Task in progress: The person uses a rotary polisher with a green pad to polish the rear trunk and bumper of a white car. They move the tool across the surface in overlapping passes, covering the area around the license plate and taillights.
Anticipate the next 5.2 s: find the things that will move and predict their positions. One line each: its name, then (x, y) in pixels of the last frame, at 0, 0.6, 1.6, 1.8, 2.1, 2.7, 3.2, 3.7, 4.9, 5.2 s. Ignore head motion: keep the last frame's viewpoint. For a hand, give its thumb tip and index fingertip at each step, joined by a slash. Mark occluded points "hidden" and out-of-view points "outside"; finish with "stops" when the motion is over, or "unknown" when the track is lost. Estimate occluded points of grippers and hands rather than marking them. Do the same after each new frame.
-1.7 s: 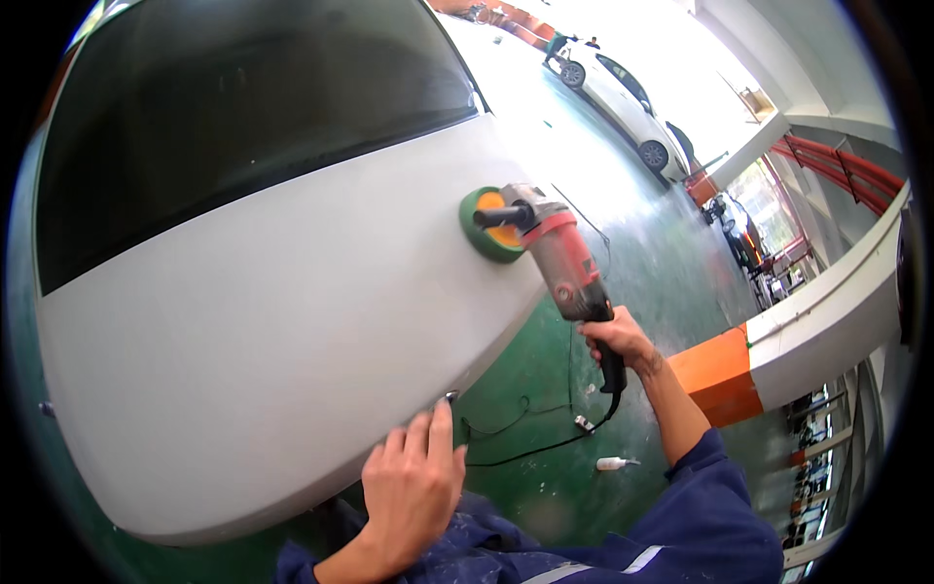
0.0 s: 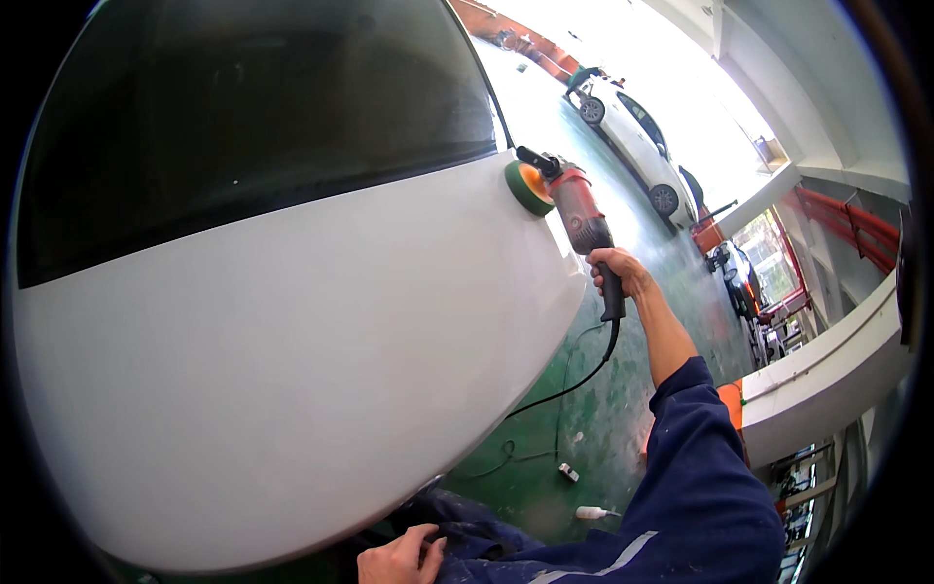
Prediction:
red rotary polisher with green pad: (574, 204) (454, 260) (558, 203) (524, 246) (429, 322) (575, 227) (604, 261) (393, 439) (382, 533) outside
left hand: (446, 555)/(436, 540) (461, 555)/(451, 540) (461, 541)/(451, 529) (459, 559)/(448, 544) (446, 580)/(436, 563) (448, 572)/(439, 562) outside/(413, 580) (224, 533)/(202, 502) (277, 559)/(265, 550) outside/(167, 581)
right hand: (591, 261)/(595, 265) (528, 355)/(542, 361) (574, 272)/(579, 275) (558, 338)/(566, 345) (512, 412)/(523, 411) (596, 291)/(601, 294) (621, 331)/(623, 336) (464, 550)/(472, 540) outside outside

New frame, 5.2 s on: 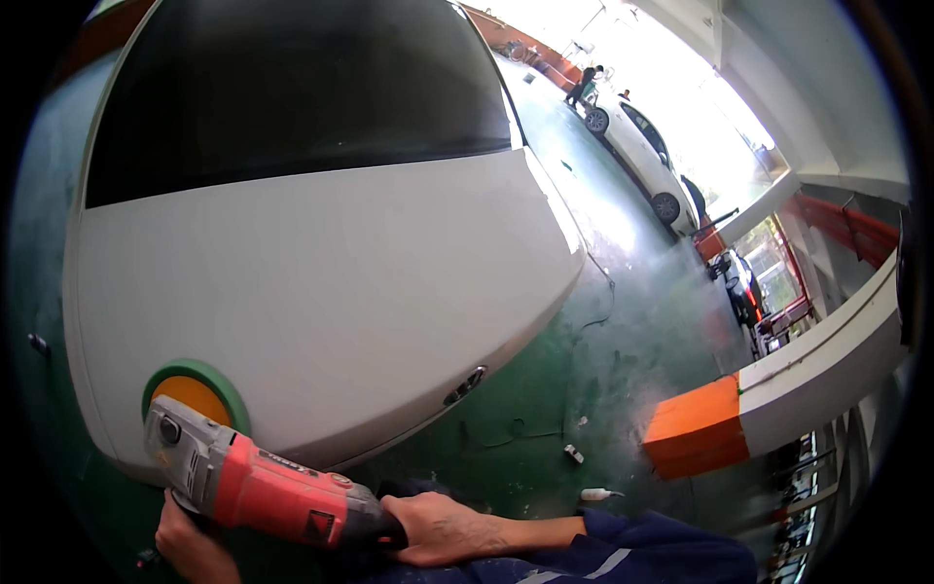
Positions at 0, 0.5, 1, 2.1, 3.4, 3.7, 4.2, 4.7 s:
red rotary polisher with green pad: (260, 489) (529, 407) (346, 520) (408, 485) (432, 455) (335, 499) (259, 529) (325, 517)
left hand: (204, 498)/(188, 492) (466, 412)/(465, 415) (274, 534)/(263, 523) (350, 486)/(337, 479) (416, 471)/(408, 472) (324, 531)/(316, 529) (241, 558)/(228, 552) (300, 544)/(286, 540)
right hand: (391, 545)/(394, 517) (544, 488)/(545, 481) (369, 549)/(368, 537) (406, 548)/(400, 530) (389, 499)/(395, 476) (307, 537)/(307, 518) (283, 552)/(281, 533) (332, 540)/(333, 523)

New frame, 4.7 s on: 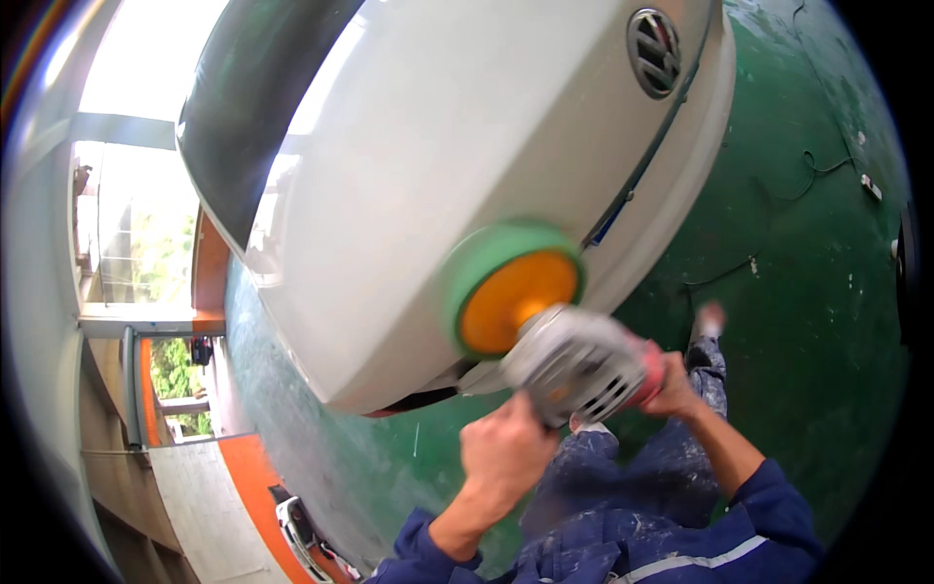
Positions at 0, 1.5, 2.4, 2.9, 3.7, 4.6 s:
red rotary polisher with green pad: (598, 368) (337, 408) (279, 362) (333, 166) (245, 204) (242, 249)
left hand: (549, 417)/(526, 416) (321, 394)/(318, 378) (278, 371)/(270, 367) (299, 198)/(296, 196) (254, 228)/(245, 227) (251, 270)/(241, 265)
right hand: (621, 398)/(622, 373) (452, 569)/(505, 533) (322, 453)/(379, 444) (351, 275)/(440, 283) (245, 238)/(292, 261) (237, 288)/(283, 308)

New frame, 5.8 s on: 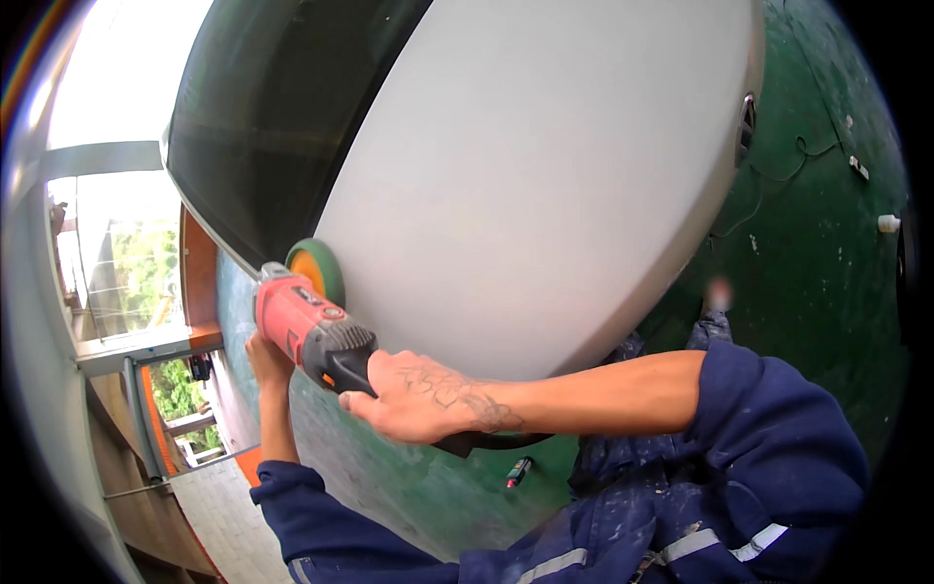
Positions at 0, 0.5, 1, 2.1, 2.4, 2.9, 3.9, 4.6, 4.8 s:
red rotary polisher with green pad: (299, 317) (425, 60) (345, 279) (485, 24) (359, 264) (375, 353) (342, 179) outside (388, 66)
left hand: (294, 327)/(282, 321) (364, 84)/(347, 90) (322, 289)/(297, 279) (359, 70)/(358, 65) (304, 286)/(281, 260) (336, 358)/(307, 330) (283, 201)/(290, 185) (360, 49)/(358, 41) (324, 108)/(329, 98)
right hand: (349, 397)/(390, 397) (537, 164)/(550, 224) (454, 392)/(473, 375) (667, 146)/(636, 179) (505, 386)/(512, 362) (519, 460)/(520, 431) (470, 283)/(477, 290) (576, 26)/(573, 95) (516, 126)/(528, 187)

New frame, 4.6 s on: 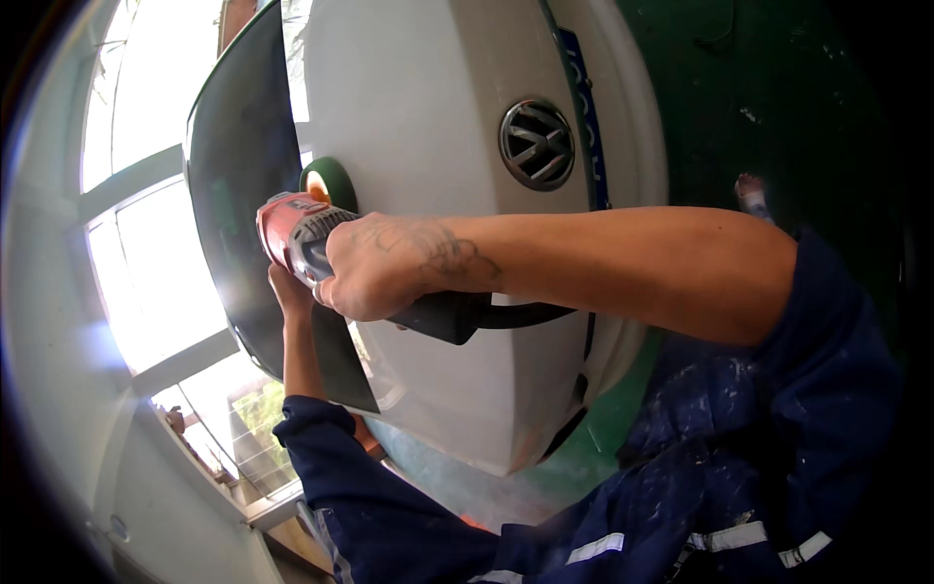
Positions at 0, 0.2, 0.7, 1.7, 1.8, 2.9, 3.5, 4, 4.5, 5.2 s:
red rotary polisher with green pad: (296, 229) (320, 290) (351, 366) (352, 371) (368, 391) (524, 385) (581, 395) (675, 322) (616, 449) (699, 292)
left hand: (310, 257)/(306, 250) (320, 305)/(320, 294) (362, 372)/(354, 367) (368, 382)/(354, 373) (375, 394)/(361, 386) (479, 395)/(470, 384) (544, 420)/(518, 412) (649, 390)/(629, 395) (600, 480)/(591, 476) (692, 352)/(678, 349)
right hand: (323, 298)/(373, 299) (349, 357)/(395, 355) (391, 425)/(422, 412) (386, 433)/(420, 420) (393, 444)/(425, 429) (663, 485)/(680, 438) (748, 427)/(734, 382) (724, 320)/(716, 296) (680, 411)/(672, 399) (719, 287)/(710, 264)

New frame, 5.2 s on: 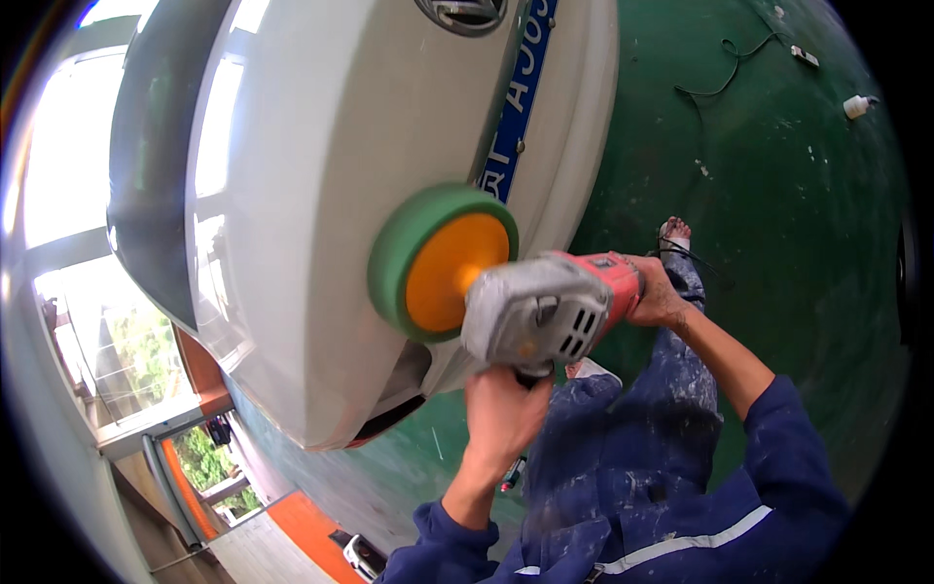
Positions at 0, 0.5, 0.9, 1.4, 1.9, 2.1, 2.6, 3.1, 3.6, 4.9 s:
red rotary polisher with green pad: (576, 299) (557, 360) (541, 329) (586, 314) (603, 317) (632, 258) (596, 305) (661, 161) (595, 304) (626, 174)
left hand: (550, 363)/(533, 355) (546, 398)/(533, 396) (529, 371)/(516, 368) (569, 349)/(555, 350) (586, 352)/(579, 343) (608, 295)/(599, 290) (584, 338)/(577, 330) (636, 197)/(628, 212) (585, 339)/(581, 348) (611, 214)/(607, 221)
right hand: (603, 307)/(600, 277) (607, 354)/(594, 341) (579, 335)/(564, 309) (635, 318)/(623, 298) (679, 311)/(675, 294) (693, 274)/(694, 255) (669, 294)/(661, 276) (716, 189)/(706, 173) (676, 288)/(668, 270) (708, 180)/(702, 169)

